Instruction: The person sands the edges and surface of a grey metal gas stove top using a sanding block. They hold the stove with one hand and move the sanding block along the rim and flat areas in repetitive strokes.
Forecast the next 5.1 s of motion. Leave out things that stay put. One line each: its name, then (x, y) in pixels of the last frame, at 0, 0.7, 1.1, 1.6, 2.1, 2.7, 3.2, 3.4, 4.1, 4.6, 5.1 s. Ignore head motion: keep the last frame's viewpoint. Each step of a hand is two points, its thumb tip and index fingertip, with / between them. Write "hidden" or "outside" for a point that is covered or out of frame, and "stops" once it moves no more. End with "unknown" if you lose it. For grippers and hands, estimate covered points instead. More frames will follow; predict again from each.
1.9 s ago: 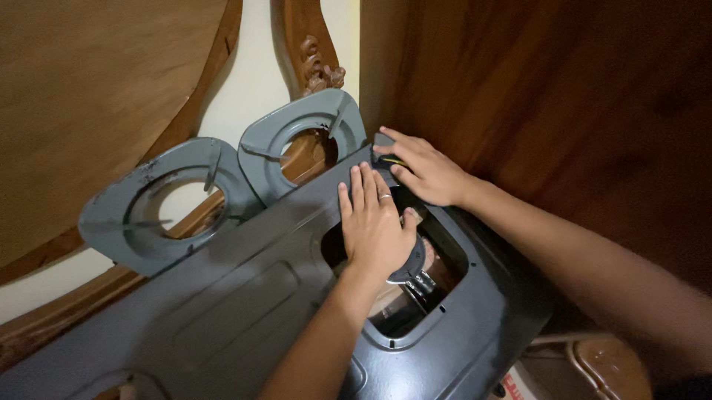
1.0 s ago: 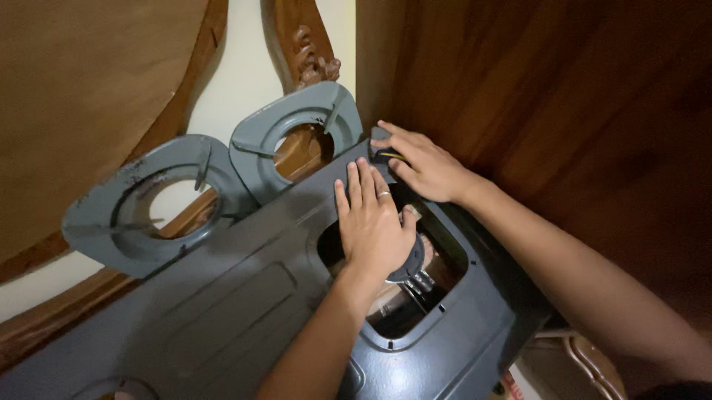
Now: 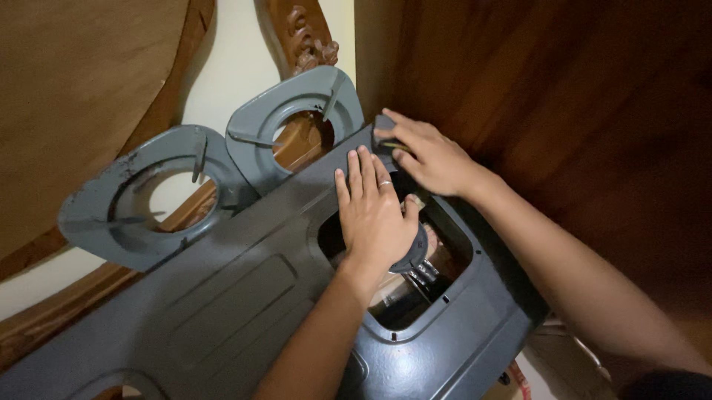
grey sanding block: (389, 134) (393, 144) (392, 144) (399, 145) (393, 147) (398, 155) (393, 147) (391, 141) (386, 132) (384, 132) (379, 125)
right hand: (398, 156)/(380, 134) (399, 167)/(382, 138) (397, 163)/(378, 140) (406, 160)/(389, 133) (401, 164)/(386, 136) (399, 162)/(394, 141) (399, 158)/(384, 134) (398, 153)/(385, 127) (392, 144)/(379, 119) (388, 143)/(375, 119) (386, 135)/(373, 113)

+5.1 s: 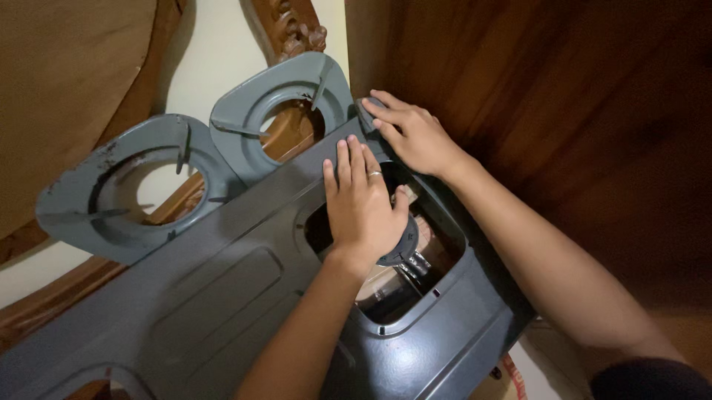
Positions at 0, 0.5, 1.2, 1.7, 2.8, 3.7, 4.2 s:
grey sanding block: (373, 114) (376, 119) (399, 151) (406, 156) (402, 148) (399, 149) (406, 154)
left hand: (402, 190)/(361, 147) (402, 190)/(362, 147) (398, 192)/(361, 150) (395, 188)/(375, 148) stops
right hand: (379, 124)/(367, 102) (380, 128)/(368, 106) (404, 163)/(389, 139) (411, 167)/(396, 144) (408, 161)/(392, 136) (404, 160)/(390, 136) (409, 167)/(395, 142)

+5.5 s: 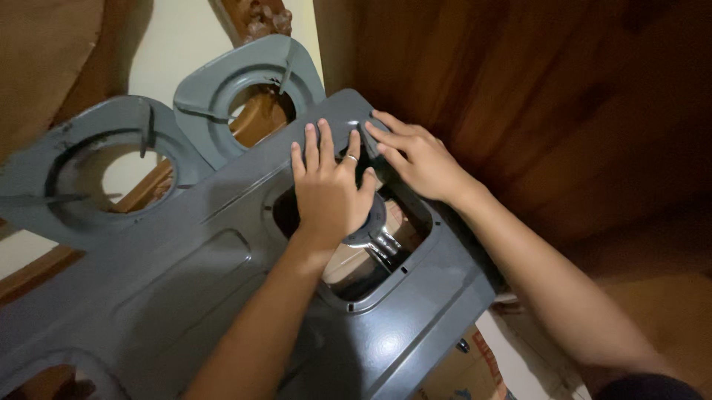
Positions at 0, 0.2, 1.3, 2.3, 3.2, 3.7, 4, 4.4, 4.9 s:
grey sanding block: (379, 138) (385, 144) (393, 139) (366, 121) (335, 99) (334, 105) (341, 114) (359, 128) (350, 111)
left hand: (369, 172)/(354, 134) (371, 173)/(355, 134) (369, 171)/(354, 132) (369, 171)/(342, 128) (369, 175)/(336, 127) (368, 175)/(328, 128) (361, 168)/(316, 126) (357, 162)/(321, 122) (352, 169)/(333, 130)
right hand: (383, 150)/(368, 126) (387, 152)/(373, 128) (387, 162)/(386, 125) (367, 141)/(354, 105) (337, 109)/(321, 86) (337, 117)/(319, 91) (347, 129)/(326, 102) (363, 144)/(348, 111) (353, 128)/(338, 96)

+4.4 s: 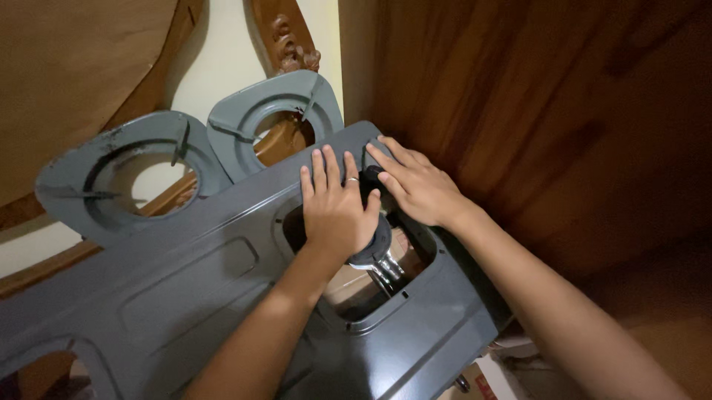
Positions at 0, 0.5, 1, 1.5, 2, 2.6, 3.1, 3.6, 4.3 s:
grey sanding block: (380, 162) (374, 146) (361, 134) (366, 141) (380, 155) (374, 153) (354, 126) (357, 131) (372, 148)
right hand: (383, 177)/(372, 146) (375, 162)/(364, 132) (362, 146)/(350, 118) (368, 158)/(359, 127) (380, 172)/(372, 141) (373, 169)/(365, 138) (353, 137)/(346, 110) (356, 143)/(348, 114) (373, 162)/(365, 132)

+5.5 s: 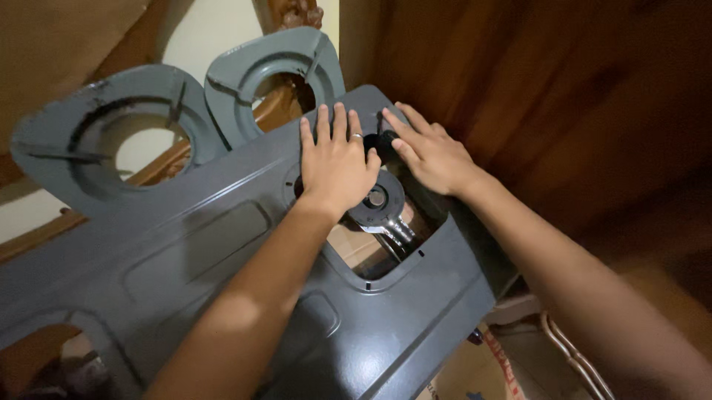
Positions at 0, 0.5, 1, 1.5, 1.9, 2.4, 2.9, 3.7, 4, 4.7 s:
grey sanding block: (395, 129) (384, 118) (359, 91) (353, 86) (357, 87) (367, 101) (380, 117) (366, 102) (364, 95) (388, 134)
right hand: (395, 146)/(385, 111) (385, 134)/(375, 100) (361, 106)/(350, 74) (353, 97)/(344, 68) (357, 103)/(347, 70) (367, 116)/(359, 84) (380, 132)/(370, 100) (367, 118)/(357, 87) (364, 106)/(357, 77) (390, 149)/(380, 123)

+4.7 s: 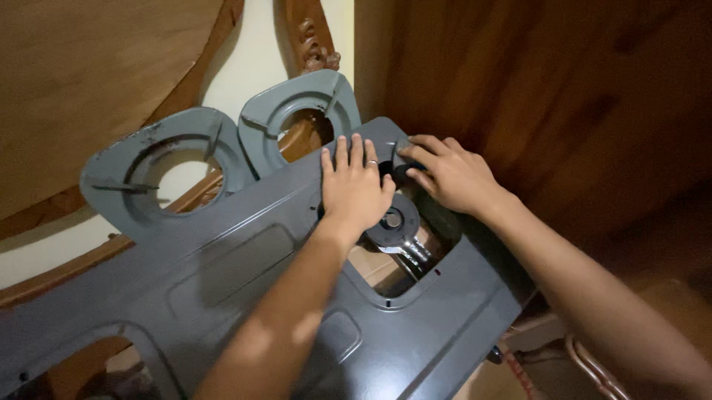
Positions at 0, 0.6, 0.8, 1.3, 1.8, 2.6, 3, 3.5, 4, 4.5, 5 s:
grey sanding block: (409, 161) (399, 154) (398, 150) (384, 131) (393, 146) (376, 127) (393, 146) (393, 146) (378, 126) (388, 134) (389, 135)
right hand: (412, 176)/(402, 152) (403, 167)/(389, 143) (400, 163)/(388, 136) (385, 146)/(376, 117) (396, 162)/(386, 134) (379, 143)/(369, 115) (395, 161)/(384, 135) (397, 162)/(385, 135) (381, 141)/(373, 114) (390, 149)/(381, 121) (392, 149)/(383, 123)

